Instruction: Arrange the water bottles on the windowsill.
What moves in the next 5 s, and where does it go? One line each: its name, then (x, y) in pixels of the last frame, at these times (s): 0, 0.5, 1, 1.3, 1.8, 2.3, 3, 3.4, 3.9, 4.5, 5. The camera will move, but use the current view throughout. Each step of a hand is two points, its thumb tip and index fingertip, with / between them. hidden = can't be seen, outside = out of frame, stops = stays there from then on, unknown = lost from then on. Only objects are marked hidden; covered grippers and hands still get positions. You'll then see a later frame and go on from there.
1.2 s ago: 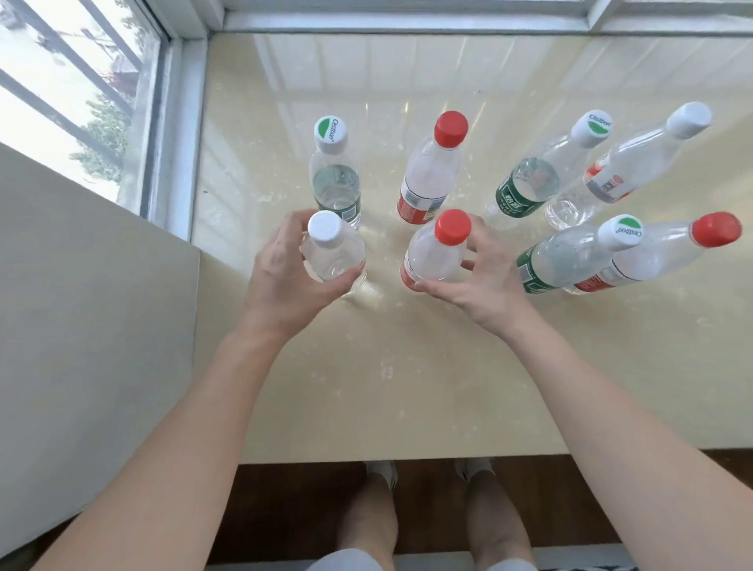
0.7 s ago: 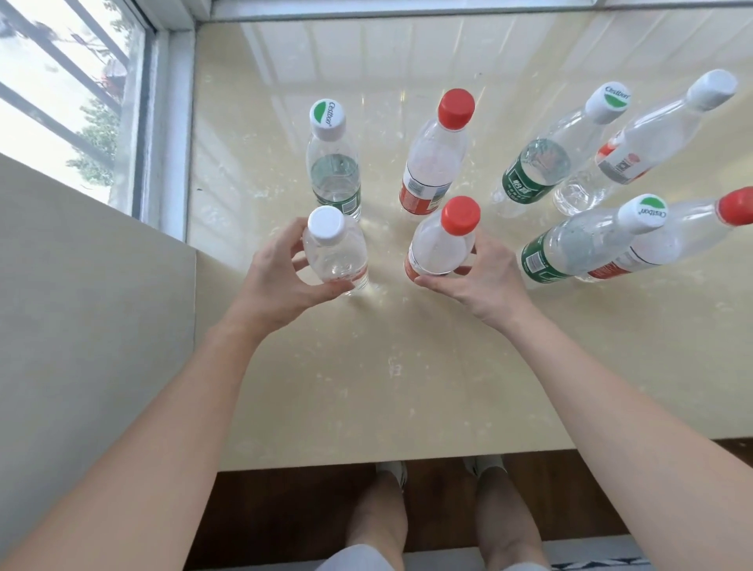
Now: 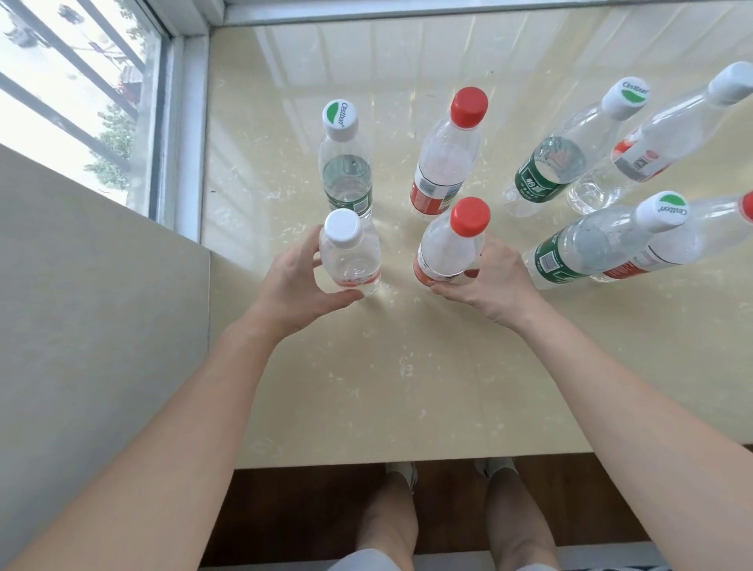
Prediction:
left hand: (359, 296)/(343, 239) (294, 220)/(273, 174) (342, 196)/(315, 138) (362, 189)/(334, 146) (347, 187)/(342, 133) (345, 188)/(343, 132) (359, 187)/(343, 125) (311, 133)/(276, 55) (612, 105)/(558, 19) (658, 166)/(616, 101) (623, 159)/(569, 108)
right hand: (428, 287)/(443, 237) (522, 206)/(524, 132) (436, 182)/(454, 117) (427, 167)/(440, 128) (425, 175)/(438, 132) (407, 175)/(446, 142) (416, 189)/(445, 136) (489, 167)/(500, 89) outside outside (682, 168)/(661, 102)

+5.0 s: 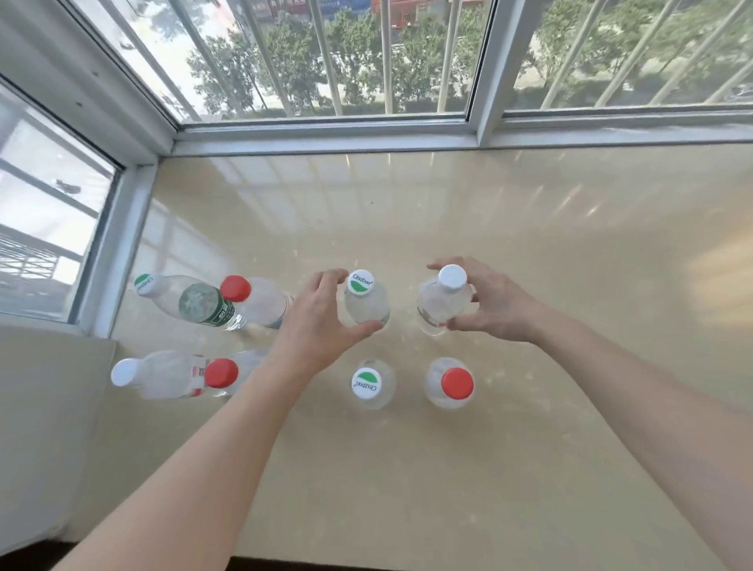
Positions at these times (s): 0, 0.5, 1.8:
left hand: (380, 324)/(350, 275) (375, 321)/(361, 278) (389, 317)/(363, 284)
right hand: (448, 327)/(431, 272) (423, 329)/(437, 286) (431, 337)/(435, 290)

